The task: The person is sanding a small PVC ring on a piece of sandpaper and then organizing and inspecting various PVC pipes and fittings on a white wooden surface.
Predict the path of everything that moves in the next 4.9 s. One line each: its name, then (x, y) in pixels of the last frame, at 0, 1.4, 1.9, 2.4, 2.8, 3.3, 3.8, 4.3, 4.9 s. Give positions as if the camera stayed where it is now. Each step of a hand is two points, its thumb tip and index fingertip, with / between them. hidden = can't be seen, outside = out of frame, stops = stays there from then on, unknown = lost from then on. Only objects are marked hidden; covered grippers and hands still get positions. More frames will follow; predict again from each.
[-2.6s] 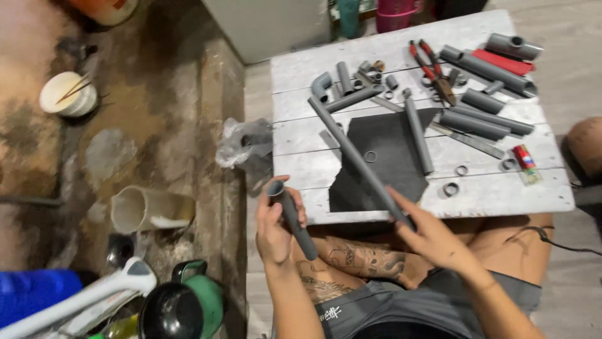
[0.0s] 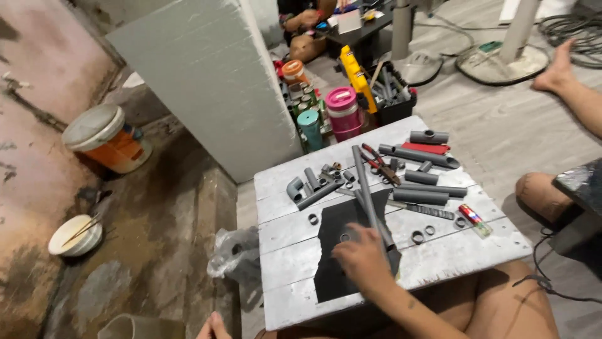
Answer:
long gray PVC pipe: (368, 196) (368, 196) (368, 196) (368, 196) (368, 196) (375, 178) (376, 179) (385, 189) (385, 189)
medium gray PVC pipe: (369, 215) (369, 215) (369, 215) (369, 215) (369, 215) (369, 215) (368, 194) (380, 198) (380, 198)
small thin PVC ring: (345, 237) (345, 237) (345, 237) (345, 237) (345, 237) (345, 237) (345, 237) (351, 218) hidden
left hand: (215, 318)/(216, 317) (270, 284)/(263, 256) (255, 295)/(237, 274) (252, 290)/(238, 266) (341, 252)/(340, 244) (351, 253)/(348, 244) (351, 253)/(342, 238) (352, 253)/(343, 238) (353, 257)/(337, 237)
right hand: (337, 258)/(335, 256) (259, 268)/(222, 290) (245, 274)/(228, 303) (384, 247)/(336, 238) (423, 245)/(419, 233) (415, 234)/(408, 224) (395, 231)/(382, 215) (361, 225)/(352, 221) (410, 253)/(392, 236)

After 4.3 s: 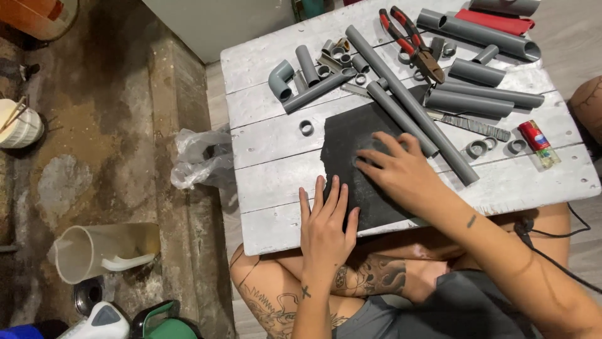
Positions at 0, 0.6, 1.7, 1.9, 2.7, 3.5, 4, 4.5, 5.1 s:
small thin PVC ring: (359, 161) hidden hidden hidden (427, 243) (427, 243) (427, 243) (431, 234) (399, 207)
left hand: (357, 207)/(346, 185) (357, 212)/(338, 185) (339, 219)/(340, 214) (321, 230)/(332, 206) (355, 216)/(346, 190) stops
right hand: (372, 167)/(360, 162) (434, 208)/(413, 185) (416, 224)/(407, 211) (415, 225)/(407, 214) (449, 206)/(429, 189) (386, 241)/(385, 202) (424, 237)/(429, 199) (416, 253)/(416, 215) (409, 234)/(409, 195)

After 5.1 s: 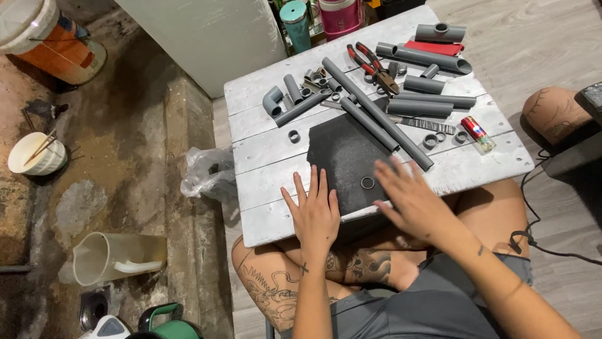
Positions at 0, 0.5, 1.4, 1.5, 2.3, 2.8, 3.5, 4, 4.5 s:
left hand: (333, 190)/(323, 171) (333, 190)/(324, 172) (333, 190)/(323, 172) (333, 190)/(325, 172) (338, 196)/(328, 175) (340, 197)/(325, 171) (340, 190)/(327, 170) (341, 200)/(329, 181) (339, 200)/(325, 181)
right hand: (377, 205)/(373, 171) (368, 215)/(366, 184) (371, 227)/(371, 191) (363, 221)/(359, 188) (363, 206)/(365, 175) (367, 218)/(375, 185) (357, 197)/(352, 167) (377, 219)/(373, 186) (360, 194)/(363, 166)

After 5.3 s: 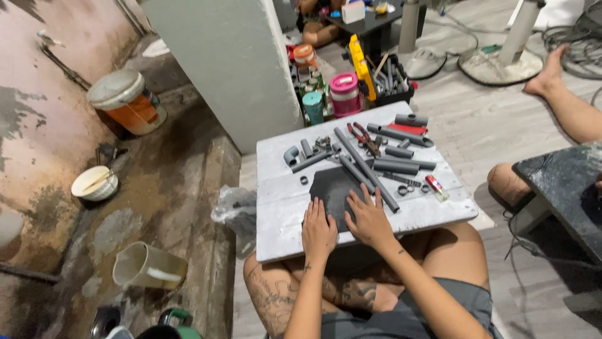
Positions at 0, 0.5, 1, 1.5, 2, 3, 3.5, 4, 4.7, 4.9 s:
right hand: (346, 214)/(349, 199) (348, 218)/(351, 200) (356, 204)/(355, 187) (357, 205)/(353, 185) (356, 215)/(355, 196) (362, 223)/(360, 202) (362, 227)/(360, 206) (365, 226)/(364, 204) (348, 225)/(343, 205) (366, 222)/(362, 202)

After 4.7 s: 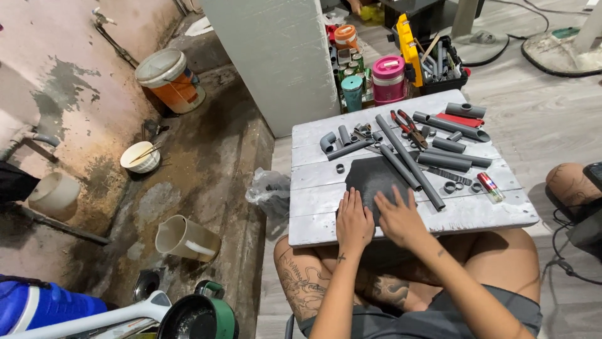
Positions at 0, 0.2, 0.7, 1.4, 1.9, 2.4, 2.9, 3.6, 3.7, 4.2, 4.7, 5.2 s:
small thin PVC ring: hidden hidden hidden (392, 203) (405, 242) (438, 304) (428, 247) (395, 206) (395, 206) (394, 204) (398, 211) (390, 202)
right hand: (383, 219)/(378, 198) (402, 217)/(399, 196) (397, 212)/(389, 196) (394, 211)/(388, 198) (400, 253)/(408, 217) (438, 318)/(452, 287) (440, 248)/(426, 234) (418, 223)/(413, 212) (406, 229)/(403, 212) (397, 226)/(393, 207) (406, 236)/(398, 215) (397, 229)/(390, 206)

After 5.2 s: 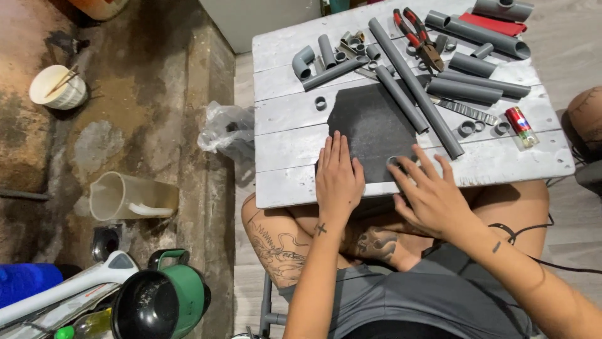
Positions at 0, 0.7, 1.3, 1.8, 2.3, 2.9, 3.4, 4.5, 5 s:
left hand: (354, 159)/(343, 138) (354, 159)/(344, 138) (566, 333)/(601, 307) (535, 318)/(560, 295) (340, 159)/(354, 139) (354, 153)/(354, 133) (352, 151)/(349, 132) (348, 150)/(346, 132) (346, 150)/(345, 133)
right hand: (398, 194)/(391, 165) (390, 203)/(389, 168) (396, 201)/(401, 171) (396, 201)/(402, 171) (383, 198)/(390, 168) (385, 163)/(393, 137) (376, 161)/(383, 134) (379, 177)/(385, 148) (375, 181)/(386, 146)

